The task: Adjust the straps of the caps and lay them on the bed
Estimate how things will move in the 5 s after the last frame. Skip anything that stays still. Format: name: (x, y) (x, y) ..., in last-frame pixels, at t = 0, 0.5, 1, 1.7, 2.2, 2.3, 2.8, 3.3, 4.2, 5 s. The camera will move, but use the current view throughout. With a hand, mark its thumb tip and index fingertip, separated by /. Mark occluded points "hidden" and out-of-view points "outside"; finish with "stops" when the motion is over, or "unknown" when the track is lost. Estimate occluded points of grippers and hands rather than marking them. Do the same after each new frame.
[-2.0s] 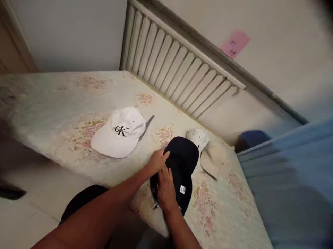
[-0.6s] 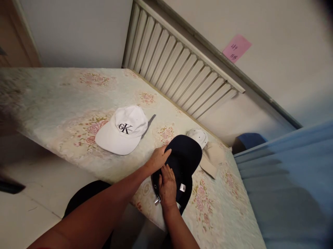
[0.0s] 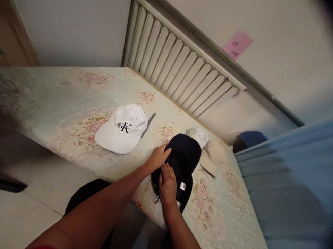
dark navy baseball cap: (180, 167) (180, 166) (179, 167) (178, 170) (178, 174) (178, 174) (178, 174) (178, 174) (178, 174) (180, 176)
left hand: (171, 148)/(173, 147) (170, 150)/(171, 151) (162, 154)/(163, 155) (147, 180)/(150, 175) (146, 189)/(150, 188) (146, 190)/(150, 189) (145, 194)/(151, 194) (147, 197)/(150, 197) (160, 201)/(160, 196) (157, 197)/(157, 198)
right hand: (163, 174)/(161, 164) (163, 175)/(161, 165) (164, 175)/(161, 165) (166, 192)/(160, 179) (193, 219)/(187, 210) (195, 222)/(189, 214) (192, 223)/(188, 216) (191, 224)/(187, 217) (189, 225)/(187, 211) (190, 223)/(184, 219)

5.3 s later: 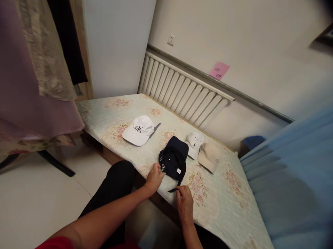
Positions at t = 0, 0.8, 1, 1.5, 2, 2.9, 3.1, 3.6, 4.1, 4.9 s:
dark navy baseball cap: (174, 158) (174, 165) (174, 164) (173, 163) (172, 164) (173, 162) stops
left hand: (163, 173)/(160, 168) (163, 168)/(162, 170) (165, 168)/(165, 170) (166, 167)/(165, 169) (166, 163)/(165, 165) (167, 164)/(166, 166) (167, 164)/(166, 166) (167, 165)/(166, 167) (167, 166)/(166, 168) (165, 163)/(165, 168)
right hand: (179, 190)/(175, 188) (180, 198)/(178, 200) (177, 188)/(174, 187) (174, 175)/(173, 177) (178, 166)/(180, 164) (172, 171)/(170, 175) (171, 171)/(169, 175) (171, 171)/(169, 175) (170, 171)/(169, 176) (168, 171)/(166, 172)

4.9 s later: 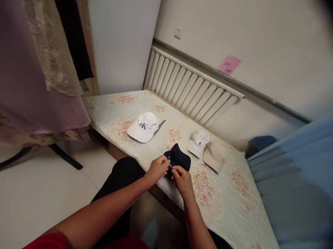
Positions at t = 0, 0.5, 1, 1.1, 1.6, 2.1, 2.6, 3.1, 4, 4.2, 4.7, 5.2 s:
dark navy baseball cap: (178, 159) (178, 159) (178, 159) (178, 159) (178, 159) (178, 159) (178, 161) (178, 162) (178, 163) (177, 164) (177, 164) (177, 168)
right hand: (173, 170)/(170, 171) (172, 169)/(170, 172) (174, 172)/(172, 170) (173, 170)/(171, 168) (172, 171)/(170, 168) (171, 170)/(171, 166) (173, 172)/(171, 171) (174, 176)/(171, 173) (171, 173)/(170, 174) (171, 173)/(170, 174) (171, 174)/(171, 174) (175, 178)/(175, 181)

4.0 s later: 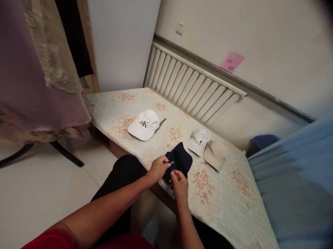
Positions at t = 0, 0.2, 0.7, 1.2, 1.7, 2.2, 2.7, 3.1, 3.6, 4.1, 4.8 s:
dark navy baseball cap: (178, 161) (178, 162) (178, 162) (178, 166) (181, 175) stops
left hand: (169, 164)/(168, 165) (169, 164)/(168, 165) (169, 164)/(169, 165) (170, 162)/(172, 161) (180, 175)/(184, 176) (184, 175)/(184, 173) (188, 179)/(185, 175) (184, 189)/(183, 184) (185, 193)/(184, 187) (188, 190)/(186, 186) (188, 190)/(189, 184)
right hand: (172, 171)/(170, 172) (172, 171)/(171, 172) (172, 172)/(171, 172) (176, 176)/(175, 179) (189, 181)/(188, 184) (204, 179)/(204, 178) (197, 178)/(194, 179) (191, 185)/(191, 187) (190, 188)/(191, 189) (189, 189)/(192, 195) (192, 193)/(192, 194)

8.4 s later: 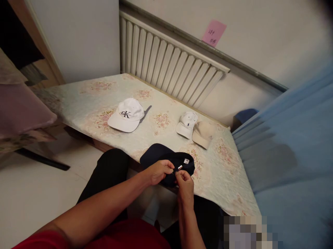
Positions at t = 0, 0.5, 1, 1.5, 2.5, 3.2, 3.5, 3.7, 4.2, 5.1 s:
dark navy baseball cap: (168, 161) (168, 161) (168, 161) (168, 162) (168, 177) (168, 195) (172, 199) stops
left hand: (173, 172)/(173, 168) (175, 171)/(173, 169) (174, 170)/(174, 169) (175, 169)/(174, 172) (175, 169)/(175, 173) (178, 170)/(177, 170) (180, 178)/(178, 172) (182, 179)/(178, 176) (186, 181)/(180, 177) (190, 177)/(181, 177)
right hand: (176, 171)/(177, 175) (175, 171)/(178, 175) (175, 172)/(178, 174) (177, 171)/(179, 173) (181, 169)/(179, 170) (184, 169)/(182, 168) (188, 170)/(185, 171) (186, 173)/(186, 175) (187, 174)/(188, 178) (190, 174)/(187, 182)

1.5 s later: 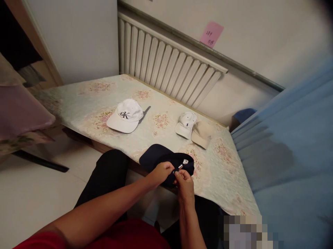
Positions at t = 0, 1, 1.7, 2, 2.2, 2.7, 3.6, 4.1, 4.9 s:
dark navy baseball cap: (167, 162) (167, 177) (167, 194) (171, 198) (170, 200) (171, 201) (171, 200) (167, 197) (166, 200)
left hand: (174, 169)/(173, 172) (174, 169)/(174, 172) (177, 169)/(176, 169) (179, 177)/(177, 172) (180, 179)/(177, 175) (184, 181)/(179, 177) (188, 176)/(179, 176) (181, 168)/(173, 172) (173, 172)/(166, 174)
right hand: (176, 171)/(178, 173) (180, 169)/(178, 170) (182, 169)/(181, 168) (186, 170)/(184, 171) (185, 173)/(184, 174) (186, 174)/(186, 177) (189, 173)/(185, 181) (192, 177)/(189, 187) (188, 184)/(188, 190)

